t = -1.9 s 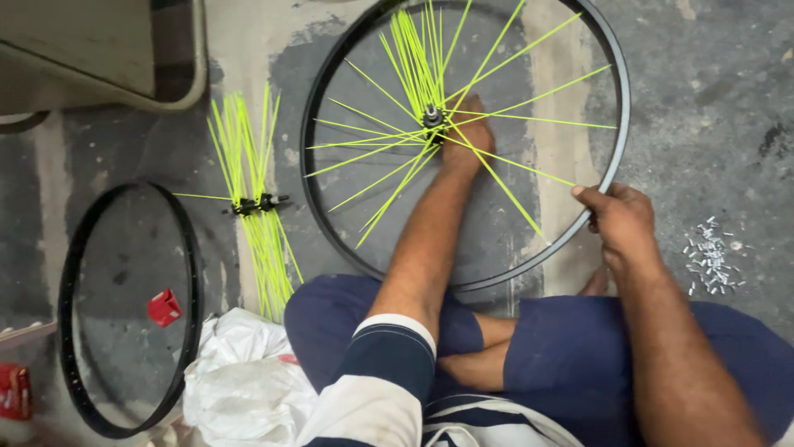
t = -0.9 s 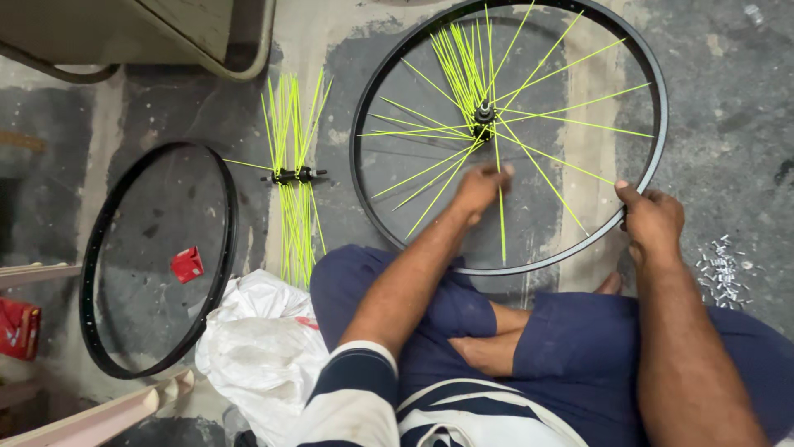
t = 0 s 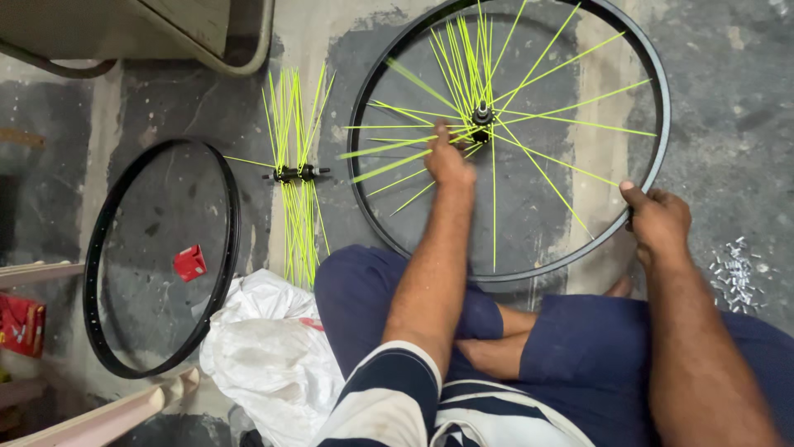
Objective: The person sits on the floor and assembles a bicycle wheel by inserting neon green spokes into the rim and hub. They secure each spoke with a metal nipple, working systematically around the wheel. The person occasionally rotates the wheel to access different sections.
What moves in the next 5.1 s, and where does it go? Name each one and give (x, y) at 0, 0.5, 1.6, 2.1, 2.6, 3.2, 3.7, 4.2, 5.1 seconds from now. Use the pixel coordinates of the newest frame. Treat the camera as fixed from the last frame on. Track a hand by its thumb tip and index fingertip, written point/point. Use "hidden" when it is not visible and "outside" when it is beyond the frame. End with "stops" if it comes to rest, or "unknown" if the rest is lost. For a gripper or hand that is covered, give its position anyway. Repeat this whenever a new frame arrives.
left hand: (441, 127)/(445, 121) (508, 225)/(511, 236) (593, 234)/(592, 242) (602, 234)/(597, 243) (600, 231)/(596, 240) (601, 232)/(596, 239) (600, 232)/(593, 239) (595, 247)/(597, 250) (577, 242)/(574, 257)
right hand: (624, 185)/(626, 198) (631, 187)/(632, 200) (631, 265)/(636, 266) (628, 261)/(628, 264) (626, 257)/(628, 258) (601, 259)/(606, 253) (600, 261)/(607, 256) (595, 262)/(606, 254) (580, 261)/(588, 253)

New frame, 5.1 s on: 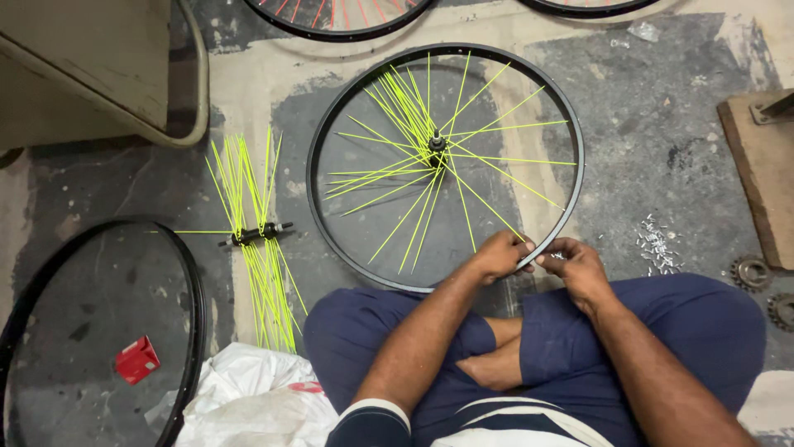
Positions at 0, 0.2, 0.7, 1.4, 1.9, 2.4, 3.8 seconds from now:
left hand: (534, 243)/(534, 257) (536, 244)/(536, 257) (536, 242)/(535, 255) (532, 243)/(523, 257) (529, 245)/(518, 262) (534, 244)/(532, 255) (525, 228)/(523, 235)
right hand: (540, 259)/(543, 251) (546, 261)/(544, 252) (553, 260)/(548, 251) (563, 253)/(560, 250) (563, 252)/(557, 243) (550, 255)/(547, 249) (535, 252)/(539, 245)

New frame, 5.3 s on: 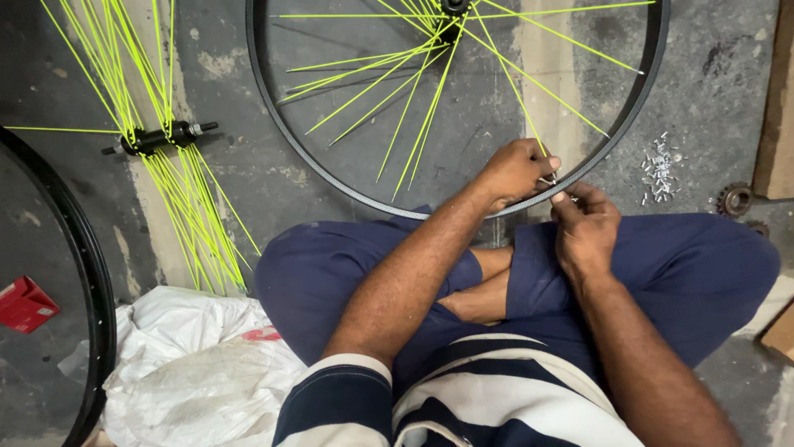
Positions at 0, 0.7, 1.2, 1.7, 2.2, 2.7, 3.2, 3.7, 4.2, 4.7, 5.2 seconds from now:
left hand: (558, 161)/(548, 169) (553, 162)/(545, 169) (548, 141)/(538, 143) (551, 177)/(551, 172) (549, 175)/(546, 169) (549, 176)/(542, 171) (551, 175)/(541, 169) (549, 180)/(539, 174) (550, 178)/(544, 172) (544, 183)/(540, 174) (554, 177)/(545, 172)
right hand: (555, 195)/(563, 186) (553, 192)/(561, 180) (559, 191)/(562, 178) (552, 188)/(550, 177) (547, 189)/(548, 176) (546, 190)/(547, 177) (545, 190)/(546, 174) (544, 193)/(543, 176) (544, 194)/(544, 176) (541, 195)/(540, 177) (547, 195)/(552, 175)

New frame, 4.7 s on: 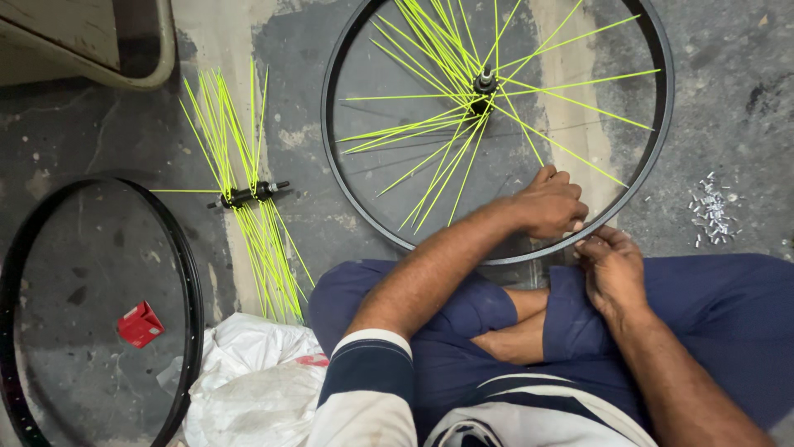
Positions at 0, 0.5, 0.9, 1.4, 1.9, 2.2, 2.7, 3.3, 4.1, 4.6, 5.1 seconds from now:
black bicycle wheel with neon green spokes: (493, 99) (493, 98) (496, 100) (505, 100) (501, 103) (493, 105) (490, 95) (480, 95) (473, 107) stops
left hand: (577, 231)/(574, 223) (586, 225)/(579, 221) (585, 231)/(585, 223) (518, 138)/(510, 120) (499, 142)/(495, 133) (494, 172)/(486, 174) (533, 214)/(526, 209) (587, 191)/(587, 196) (596, 195)/(595, 203) stops
right hand: (578, 243)/(576, 226) (584, 243)/(589, 224) (586, 246)/(586, 227) (596, 216)/(595, 225) (598, 208)/(598, 216) (618, 181)/(615, 185) (616, 178)/(610, 183) (636, 227)/(639, 213) (617, 215)/(617, 209) (605, 216)/(606, 211) (607, 213)/(607, 212)

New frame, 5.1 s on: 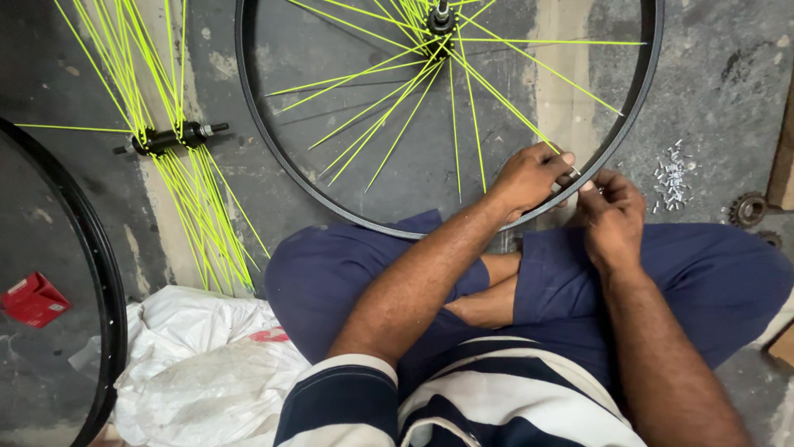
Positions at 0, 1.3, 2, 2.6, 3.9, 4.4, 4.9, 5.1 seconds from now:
black bicycle wheel with neon green spokes: (447, 37) (448, 39) (447, 44) (445, 44) (449, 49) (446, 60) (451, 34) (444, 43)
left hand: (573, 154)/(571, 167) (566, 176)/(575, 159) (567, 177)/(575, 161) (553, 179)/(549, 173) outside outside outside (473, 24)/outside
right hand: (582, 180)/(581, 179) (564, 188)/(569, 179) (565, 187)/(569, 180) (571, 176)/(561, 177) (549, 178)/(540, 188) (545, 185)/(539, 192) (564, 165)/(548, 166) (576, 168)/(561, 167)

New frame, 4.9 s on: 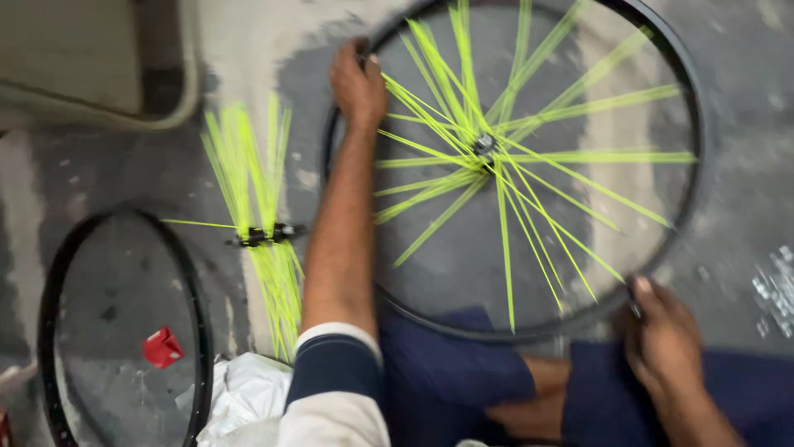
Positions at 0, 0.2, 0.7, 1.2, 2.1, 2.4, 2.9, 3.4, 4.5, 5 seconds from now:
black bicycle wheel with neon green spokes: (506, 156) (501, 163) (514, 209) (514, 211) (507, 168) stops
left hand: (376, 60)/(368, 40) (518, 157)/(521, 129) (638, 319)/(637, 303) (641, 333)/(632, 314) (588, 293)/(588, 289) (608, 283)/(607, 270) (623, 298)/(616, 288) (628, 299)/(617, 288) (627, 296)/(622, 288) (622, 295)/(617, 287)
right hand: (644, 281)/(627, 279) (656, 288)/(638, 284) (674, 336)/(649, 324) (636, 326)/(631, 305) (648, 327)/(653, 326) (633, 337)/(636, 327) (636, 328)/(655, 327) (642, 329)/(664, 331) stops

